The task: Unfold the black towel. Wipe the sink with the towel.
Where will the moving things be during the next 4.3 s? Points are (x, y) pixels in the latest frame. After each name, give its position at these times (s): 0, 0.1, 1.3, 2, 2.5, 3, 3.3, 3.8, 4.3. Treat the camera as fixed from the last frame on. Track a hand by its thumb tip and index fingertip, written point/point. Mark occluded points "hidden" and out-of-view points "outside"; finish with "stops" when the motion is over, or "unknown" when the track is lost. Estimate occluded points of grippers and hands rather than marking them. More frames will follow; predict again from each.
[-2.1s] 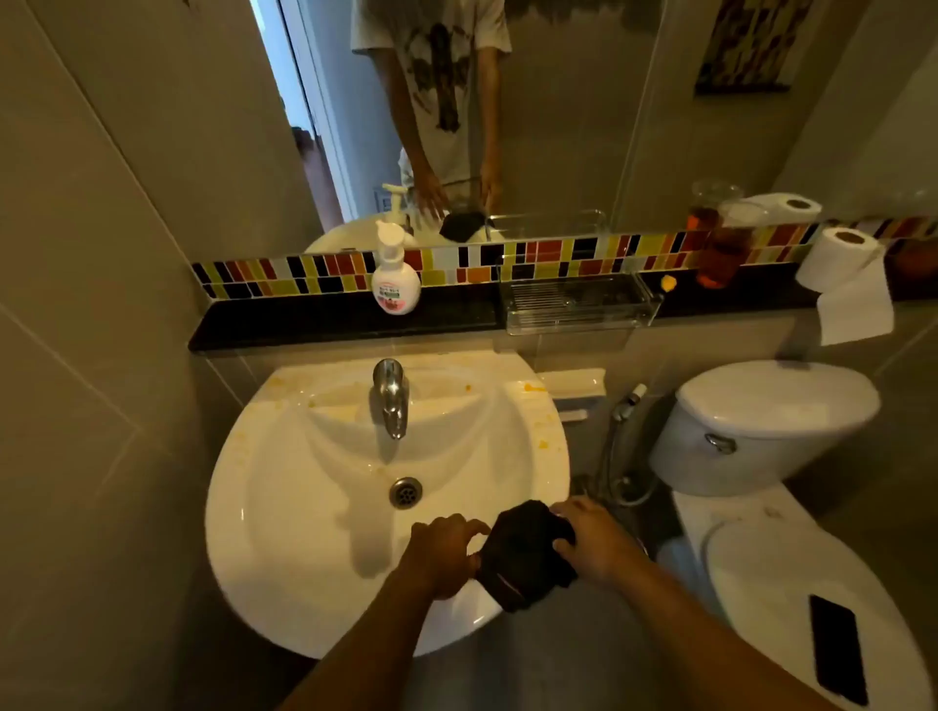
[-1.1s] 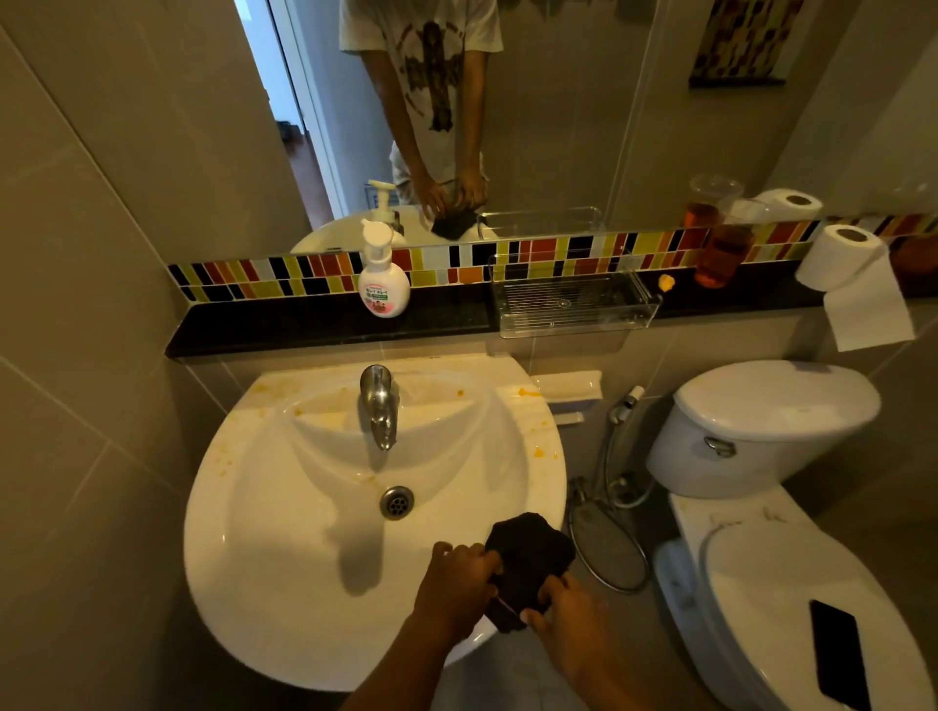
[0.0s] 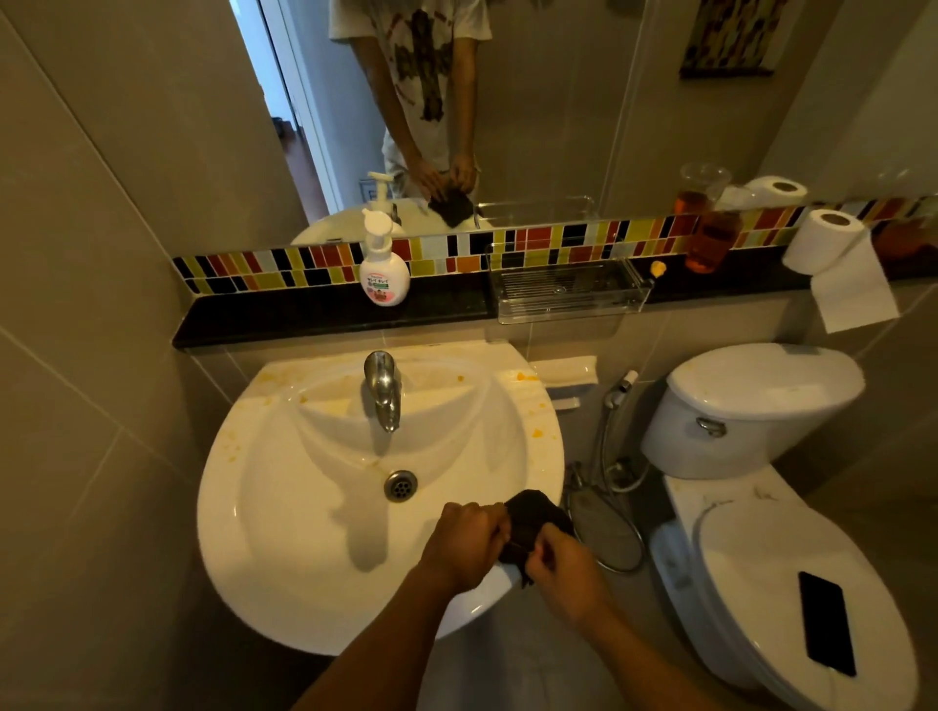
black towel: (531, 523) (527, 525) (473, 493) (537, 468) (553, 598) (532, 536) (521, 501) (508, 509) (511, 497)
left hand: (506, 524)/(506, 527) (512, 510)/(510, 511) (468, 374)/(473, 384) (458, 451)/(456, 470) (473, 538)/(463, 553) (465, 473)/(467, 467) (467, 438)/(463, 438) (458, 426)/(452, 404) (408, 381)/(391, 349)
right hand: (528, 558)/(532, 560) (533, 538)/(535, 535) (525, 362)/(531, 388) (601, 329)/(607, 361) (720, 531)/(712, 549) (649, 485)/(645, 496) (626, 442)/(622, 447) (513, 493)/(536, 449) (515, 464)/(540, 430)

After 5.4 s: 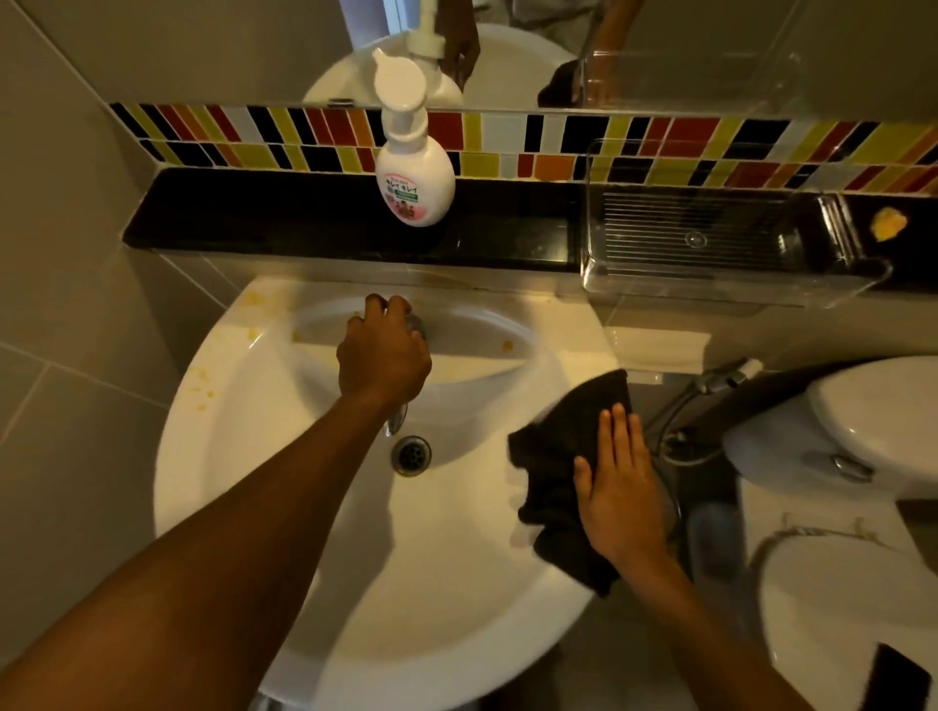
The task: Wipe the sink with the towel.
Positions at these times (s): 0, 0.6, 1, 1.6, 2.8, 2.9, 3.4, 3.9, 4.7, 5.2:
black towel: (569, 476) (561, 391) (539, 355) (516, 346) (495, 334) (497, 338) (575, 357) (563, 354) (556, 513) (546, 381)
right hand: (580, 455)/(611, 412) (511, 349)/(515, 313) (468, 349)/(464, 311) (434, 350)/(423, 322) (427, 339)/(414, 303) (429, 339)/(415, 303) (556, 365)/(581, 326) (525, 350)/(526, 307) (560, 523)/(582, 471) (548, 363)/(572, 314)

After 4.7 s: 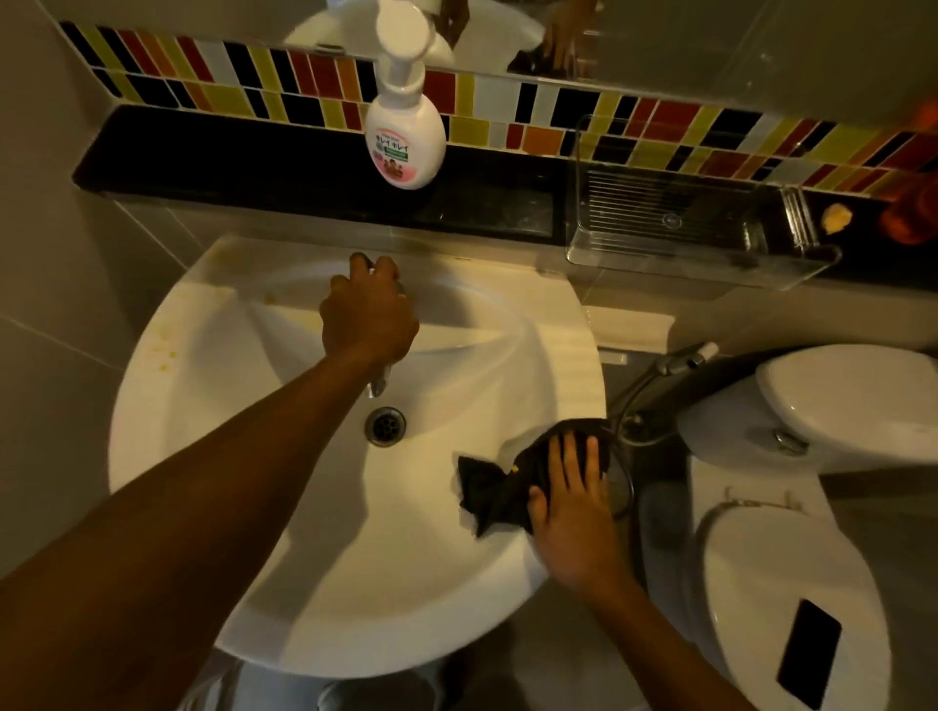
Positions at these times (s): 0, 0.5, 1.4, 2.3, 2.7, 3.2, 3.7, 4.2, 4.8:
black towel: (533, 476) (525, 352) (523, 337) (484, 333) (473, 342) (458, 353) (505, 346) (416, 373) (207, 480)
left hand: (403, 302)/(390, 275) (402, 295)/(389, 274) (404, 292)/(390, 267) (403, 291)/(392, 271) (407, 282)/(393, 272) (417, 287)/(384, 237) (474, 308)/(464, 306) (368, 390)/(372, 380) (99, 500)/(98, 492)
right hand: (537, 486)/(559, 437) (529, 334)/(553, 287) (479, 316)/(470, 276) (400, 357)/(413, 300) (428, 348)/(430, 308) (493, 320)/(497, 304) (518, 274)/(499, 268) (436, 307)/(435, 290) (250, 441)/(257, 419)

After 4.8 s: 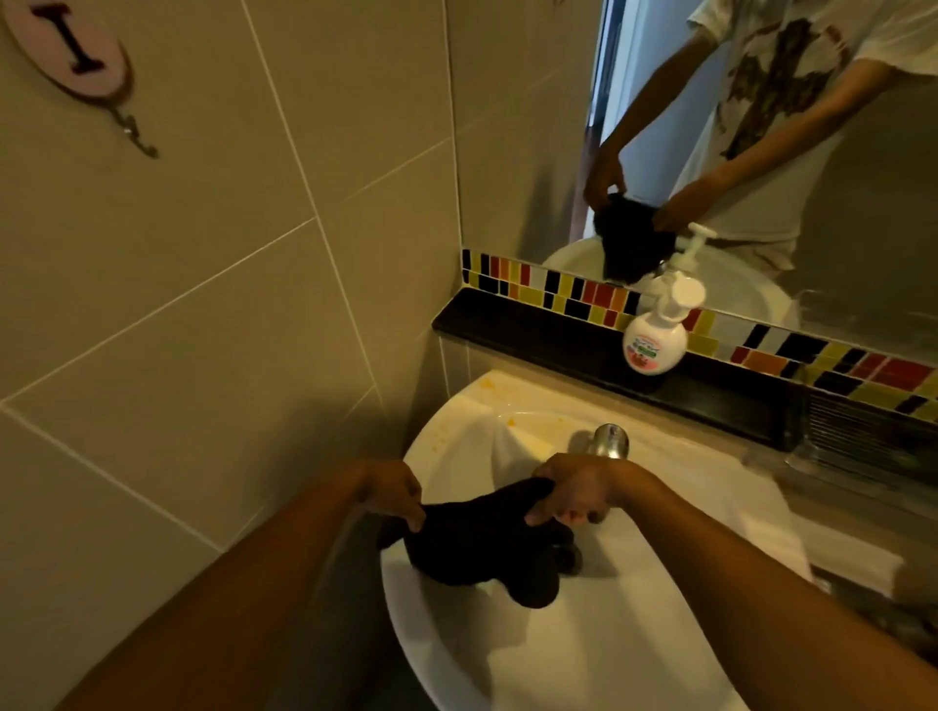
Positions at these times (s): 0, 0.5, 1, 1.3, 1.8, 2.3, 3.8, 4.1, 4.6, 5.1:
black towel: (487, 540) (434, 480) (434, 461) (445, 463) (475, 414) (492, 416) (532, 443) (532, 434) (488, 418) (465, 427)
left hand: (419, 526)/(413, 520) (381, 453)/(379, 446) (386, 477)/(375, 453) (387, 486)/(377, 474) (414, 471)/(395, 459) (411, 471)/(399, 471) (417, 466)/(405, 476) (417, 467)/(405, 477) (409, 463)/(400, 467) (366, 464)/(382, 468)
right hand: (531, 522)/(534, 508) (487, 447)/(489, 432) (418, 460)/(411, 429) (409, 467)/(404, 443) (435, 420)/(440, 398) (490, 403)/(500, 383) (519, 430)/(540, 407) (509, 413)/(530, 389) (468, 407)/(467, 383) (432, 430)/(431, 404)

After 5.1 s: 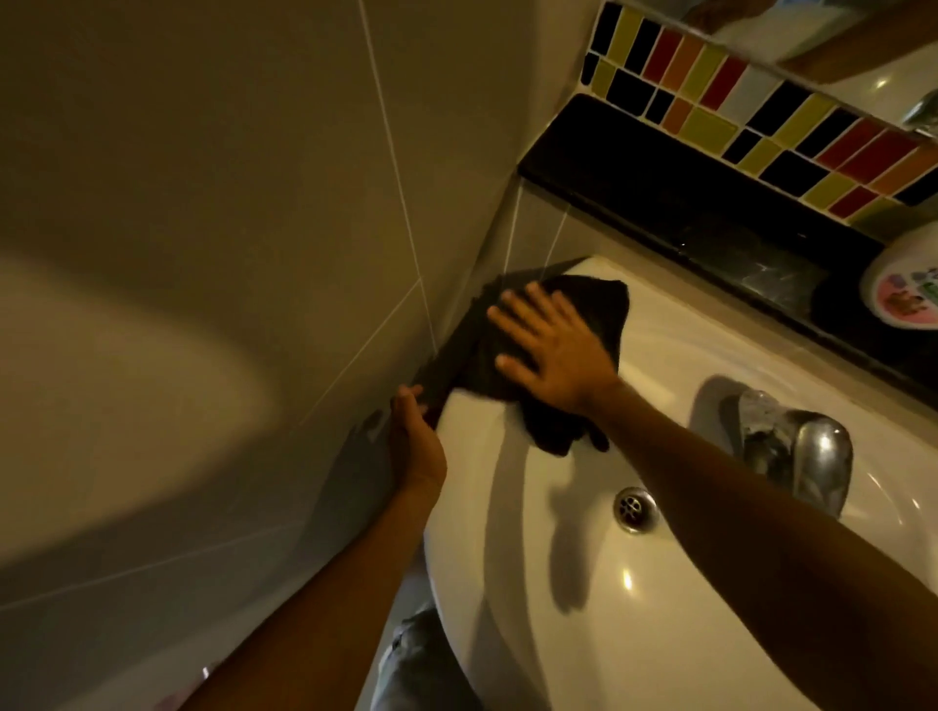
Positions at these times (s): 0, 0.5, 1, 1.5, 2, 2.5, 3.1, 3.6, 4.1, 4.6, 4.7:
black towel: (550, 352) (518, 380) (655, 395) (649, 390) (624, 374) (564, 338) (573, 342) (555, 361) (640, 408) (648, 419) (648, 416)
left hand: (401, 393)/(420, 388) (386, 423)/(393, 417) (501, 427)/(470, 370) (501, 426)/(472, 370) (500, 424)/(468, 368) (466, 405)/(428, 367) (430, 408)/(412, 384) (487, 432)/(451, 378) (497, 444)/(469, 380) (497, 448)/(473, 384) (497, 451)/(474, 388)
right hand: (501, 352)/(499, 304) (481, 384)/(480, 339) (660, 401)/(705, 376) (628, 365)/(683, 342) (588, 348)/(608, 304) (534, 325)/(527, 285) (544, 317)/(557, 276) (523, 333)/(530, 290) (648, 405)/(696, 382) (614, 415)/(684, 399) (613, 407)/(682, 391)

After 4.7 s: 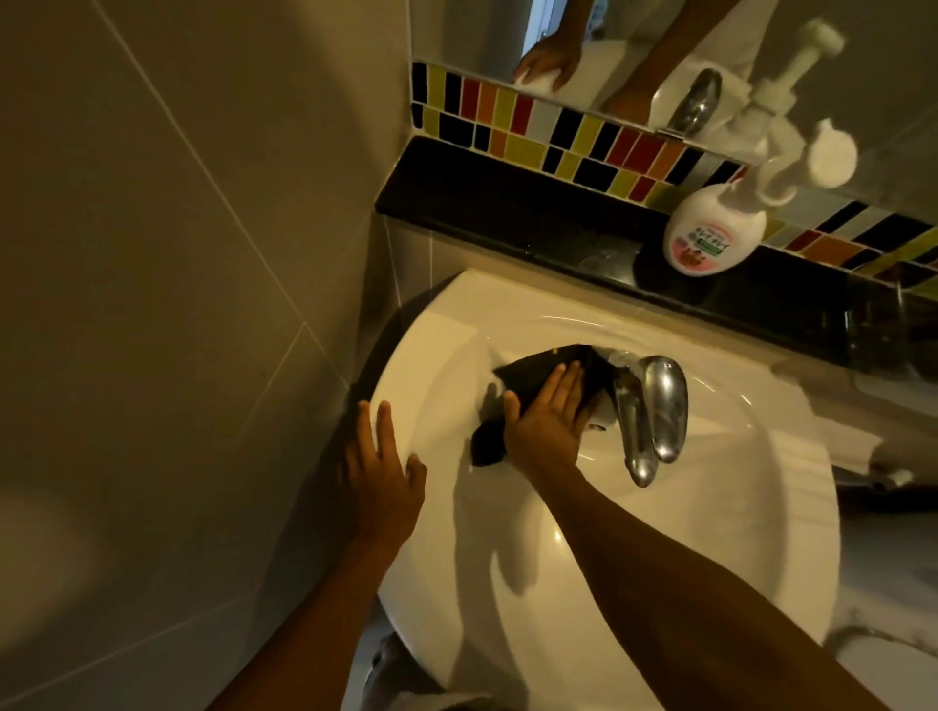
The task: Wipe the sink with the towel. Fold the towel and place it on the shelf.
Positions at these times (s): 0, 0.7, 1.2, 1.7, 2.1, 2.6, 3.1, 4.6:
black towel: (542, 396) (545, 403) (548, 415) (531, 451) (577, 557) (742, 696) (745, 695) outside
left hand: (420, 463)/(384, 412) (547, 425)/(525, 363) (525, 398)/(523, 381) (481, 427)/(478, 430) (542, 491)/(535, 487) (633, 546)/(624, 520) (683, 559)/(649, 550) (863, 642)/(878, 602)
right hand: (511, 395)/(564, 367) (557, 418)/(573, 349) (577, 393)/(581, 364) (572, 448)/(559, 415) (670, 558)/(652, 526) (851, 691)/outside outside outside

